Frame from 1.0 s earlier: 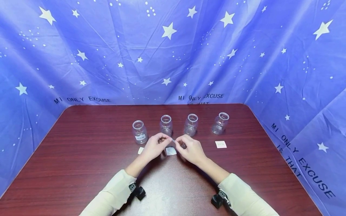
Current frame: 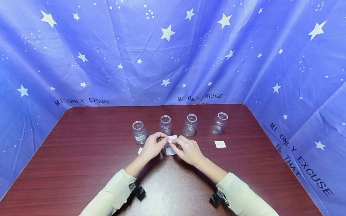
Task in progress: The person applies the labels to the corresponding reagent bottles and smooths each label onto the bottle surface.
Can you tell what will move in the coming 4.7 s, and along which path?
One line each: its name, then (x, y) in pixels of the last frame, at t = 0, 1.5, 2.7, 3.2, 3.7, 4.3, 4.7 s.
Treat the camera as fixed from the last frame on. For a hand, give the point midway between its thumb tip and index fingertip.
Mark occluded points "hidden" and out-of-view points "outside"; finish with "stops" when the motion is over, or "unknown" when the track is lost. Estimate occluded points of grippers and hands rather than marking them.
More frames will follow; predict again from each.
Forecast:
white adhesive label: (172, 139) (168, 137) (167, 135) stops
left hand: (170, 139) (165, 138) (165, 136) (165, 135) (165, 134) (164, 134) (162, 129)
right hand: (174, 146) (175, 137) (174, 135) (173, 133) (173, 133) (171, 129) (171, 129)

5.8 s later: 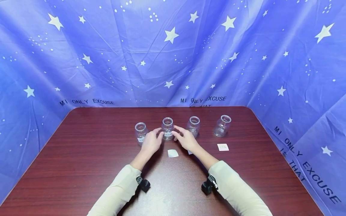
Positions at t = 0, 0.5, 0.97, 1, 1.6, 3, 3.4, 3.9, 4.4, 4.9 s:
left hand: (164, 131) (166, 136) (178, 143) (179, 144) (191, 150) (191, 153) (190, 153) (191, 153) (190, 151) (189, 150)
right hand: (175, 129) (179, 133) (185, 138) (186, 138) (194, 145) (196, 151) (196, 152) (196, 152) (196, 152) (195, 149)

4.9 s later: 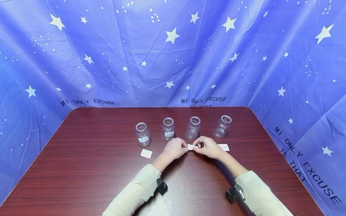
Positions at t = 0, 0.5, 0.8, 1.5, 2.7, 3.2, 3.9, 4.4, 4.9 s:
white adhesive label: (192, 147) (191, 145) (190, 144) (191, 144) (193, 142) (196, 140) (200, 138) (199, 138) (198, 140)
label backing paper: hidden hidden hidden hidden (191, 144) (192, 143) (190, 144) (192, 150) (192, 151)
right hand: (196, 149) (195, 147) (194, 147) (193, 146) (199, 143) (204, 141) (210, 138) (208, 139) (207, 140)

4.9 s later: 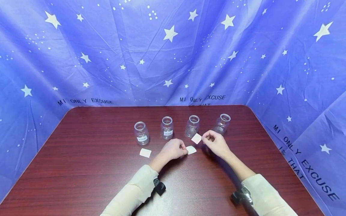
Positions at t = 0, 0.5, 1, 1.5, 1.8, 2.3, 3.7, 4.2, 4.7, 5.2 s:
white adhesive label: (197, 139) (194, 138) (192, 138) (191, 137) (193, 136) (192, 136) (194, 134) stops
left hand: (188, 153) (191, 145) (193, 139) (193, 138) (192, 138) (191, 138) (193, 136) (191, 135) (191, 134) (189, 132)
right hand: (206, 139) (203, 139) (200, 140) (196, 143) (195, 143) (199, 140) (201, 134) (200, 133) (201, 133) (201, 130)

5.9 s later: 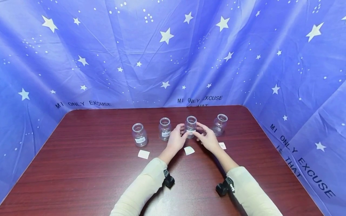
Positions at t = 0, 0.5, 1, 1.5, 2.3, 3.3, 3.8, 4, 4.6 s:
left hand: (189, 129) (189, 129) (189, 128) (190, 128) (187, 128) (204, 141) (216, 148) stops
right hand: (197, 128) (198, 129) (197, 128) (198, 128) (198, 128) (211, 136) (221, 144) (224, 146) (224, 148)

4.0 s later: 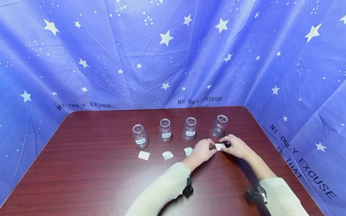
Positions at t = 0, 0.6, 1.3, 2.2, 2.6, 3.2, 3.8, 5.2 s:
white label with backing paper: (220, 146) (220, 148) (219, 147) (218, 145) (217, 143) stops
right hand: (224, 146) (224, 149) (223, 149) (222, 145) (220, 144) (220, 143) (218, 141) (222, 142)

